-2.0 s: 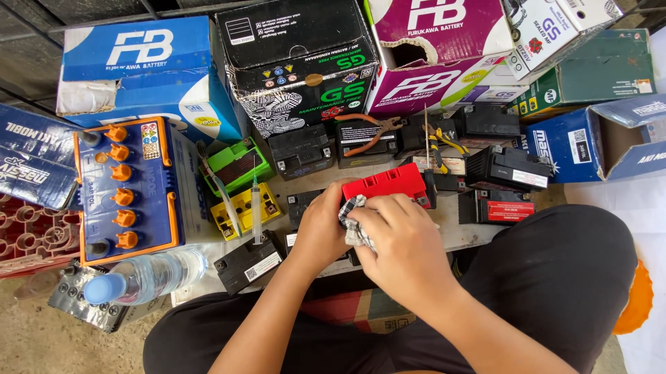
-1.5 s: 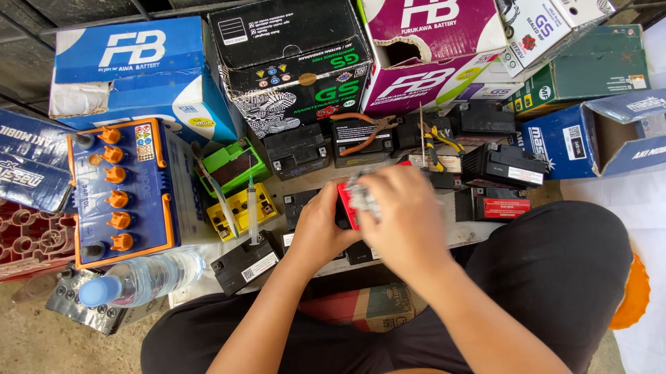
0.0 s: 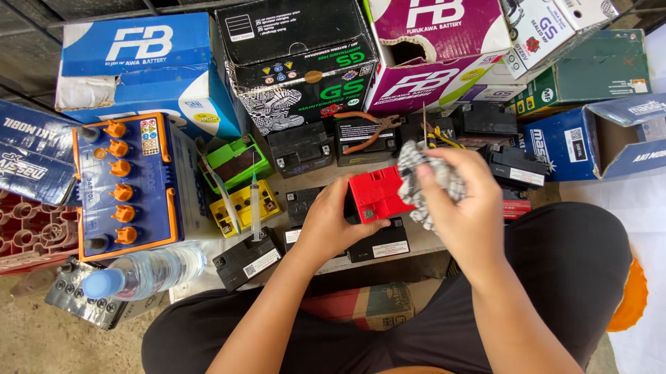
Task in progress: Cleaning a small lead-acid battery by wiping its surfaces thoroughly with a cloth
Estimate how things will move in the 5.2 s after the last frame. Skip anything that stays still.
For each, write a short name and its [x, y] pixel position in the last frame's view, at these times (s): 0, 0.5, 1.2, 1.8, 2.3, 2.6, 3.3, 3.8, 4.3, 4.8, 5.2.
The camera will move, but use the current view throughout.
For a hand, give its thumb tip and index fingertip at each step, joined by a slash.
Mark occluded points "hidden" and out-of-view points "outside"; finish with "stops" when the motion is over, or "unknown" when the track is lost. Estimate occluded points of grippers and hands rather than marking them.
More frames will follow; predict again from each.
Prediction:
small red-topped battery: [385, 194] [393, 189] [389, 191] [390, 191] [387, 189] [388, 189] [388, 188] [387, 188] [398, 189] stops
white checkered cloth: [427, 183] [296, 189] [343, 224] [351, 228] [352, 231] [341, 205] [338, 199] [338, 239] [309, 216] [319, 213] [323, 213]
left hand: [383, 227]/[360, 177] [324, 204]/[304, 169] [356, 240]/[357, 208] [362, 250]/[367, 227] [364, 253]/[360, 224] [355, 229]/[349, 197] [348, 229]/[343, 194] [340, 272]/[339, 231] [344, 245]/[292, 192] [329, 226]/[330, 200] [343, 229]/[330, 199]
right hand: [423, 171]/[422, 154] [357, 234]/[345, 183] [380, 220]/[374, 165] [379, 218]/[372, 164] [378, 216]/[369, 164] [377, 216]/[370, 165] [378, 215]/[372, 162] [376, 217]/[370, 162] [458, 150]/[464, 137] [422, 182]/[434, 169] [423, 187]/[439, 168]

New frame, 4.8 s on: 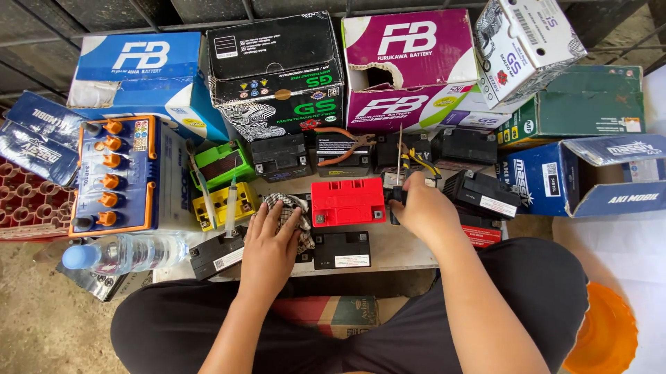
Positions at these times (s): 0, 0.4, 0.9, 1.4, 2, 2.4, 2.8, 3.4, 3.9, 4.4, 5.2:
white checkered cloth: [289, 218] [293, 219] [270, 227] [354, 223] [362, 205] [418, 213] [407, 226] [406, 220] [402, 219] [396, 164] [311, 197]
left hand: [297, 232]/[301, 208] [310, 236]/[302, 208] [267, 233]/[260, 207] [332, 257]/[345, 209] [341, 238]/[325, 185] [341, 232]/[320, 183] [338, 197]/[324, 164] [338, 178]/[339, 162] [353, 234]/[330, 166] [349, 232]/[321, 163] [343, 231]/[324, 174]
right hand: [393, 201]/[409, 191] [396, 207]/[413, 191] [410, 181]/[420, 175] [354, 234]/[356, 191] [366, 210]/[363, 188] [411, 211]/[407, 163] [384, 210]/[386, 177] [383, 195]/[388, 176] [382, 194]/[389, 176] [389, 159]/[410, 128] [317, 211]/[297, 185]

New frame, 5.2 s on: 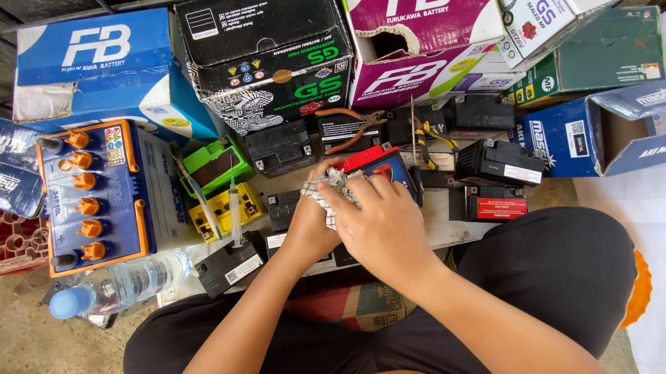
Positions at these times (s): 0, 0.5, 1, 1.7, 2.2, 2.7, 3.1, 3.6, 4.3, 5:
small red-topped battery: [375, 178] [371, 181] [369, 176] [364, 189] [363, 182] [368, 177] [371, 180] stops
white checkered cloth: [333, 193] [335, 192] [338, 190] [356, 176] [346, 185] [351, 194] [360, 213] [357, 203] [390, 176] [358, 181]
right hand: [341, 208]/[317, 182] [340, 202]/[325, 183] [336, 204]/[330, 183] [359, 181]/[341, 164] [346, 188]/[335, 175] [354, 205]/[339, 187] [364, 228]/[350, 212] [355, 212]/[346, 191] [391, 175]/[389, 160] [354, 182]/[350, 171]

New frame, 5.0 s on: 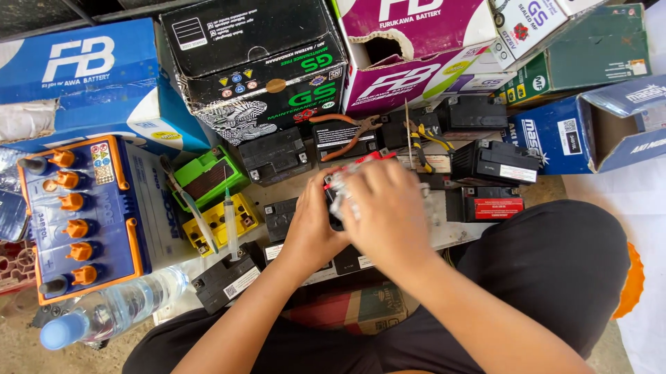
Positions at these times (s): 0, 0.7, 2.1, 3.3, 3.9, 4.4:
white checkered cloth: [354, 191] [337, 204] [378, 179] [376, 175] [352, 211] [341, 208]
right hand: [351, 192]/[346, 182] [332, 213]/[321, 197] [380, 181]/[367, 163] [367, 175]/[363, 161] [342, 223]/[339, 215] [329, 218]/[327, 207]

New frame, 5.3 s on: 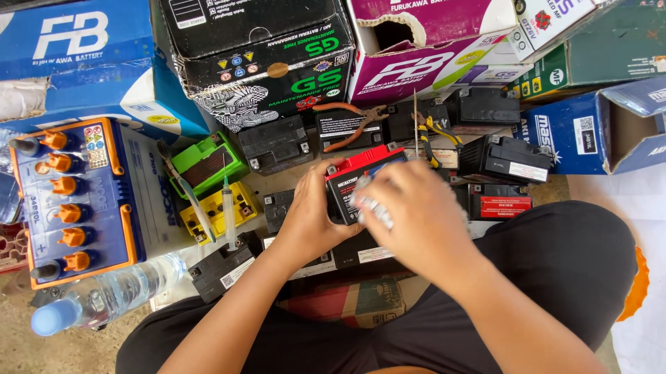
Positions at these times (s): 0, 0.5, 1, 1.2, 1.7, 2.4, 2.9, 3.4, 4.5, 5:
white checkered cloth: [374, 205] [346, 205] [341, 196] [364, 183] [346, 202] [371, 181] [343, 203] [357, 181] [392, 190] [349, 198]
right hand: [365, 208]/[366, 199] [337, 211]/[336, 202] [330, 206]/[328, 195] [354, 184]/[353, 172] [337, 207]/[332, 196] [363, 183]/[362, 168] [337, 216]/[330, 204] [353, 182]/[349, 170] [387, 190]/[387, 181] [341, 208]/[346, 200]

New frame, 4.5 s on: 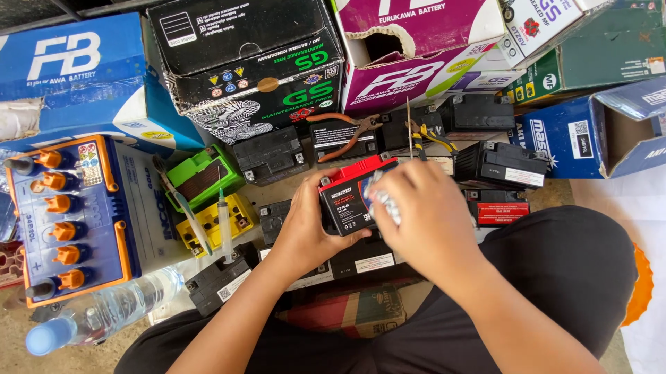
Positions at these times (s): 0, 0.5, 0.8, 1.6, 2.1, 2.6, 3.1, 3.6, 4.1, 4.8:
white checkered cloth: [384, 201] [342, 210] [374, 186] [364, 186] [358, 216] [343, 206] [342, 208] [352, 183] [372, 180] [342, 195]
left hand: [362, 234]/[332, 174] [356, 228]/[333, 176] [363, 235]/[333, 174] [362, 233]/[333, 173] [357, 232]/[333, 171] [347, 223]/[334, 170] [347, 227]/[335, 169] [359, 231]/[331, 169] [364, 233]/[333, 167] [353, 231]/[335, 167]
right hand: [380, 201]/[379, 191] [334, 220]/[339, 212] [371, 183]/[374, 174] [357, 178]/[360, 170] [352, 218]/[348, 208] [336, 224]/[334, 210] [334, 224]/[333, 212] [346, 186]/[345, 178] [365, 184]/[368, 172] [337, 206]/[335, 194]

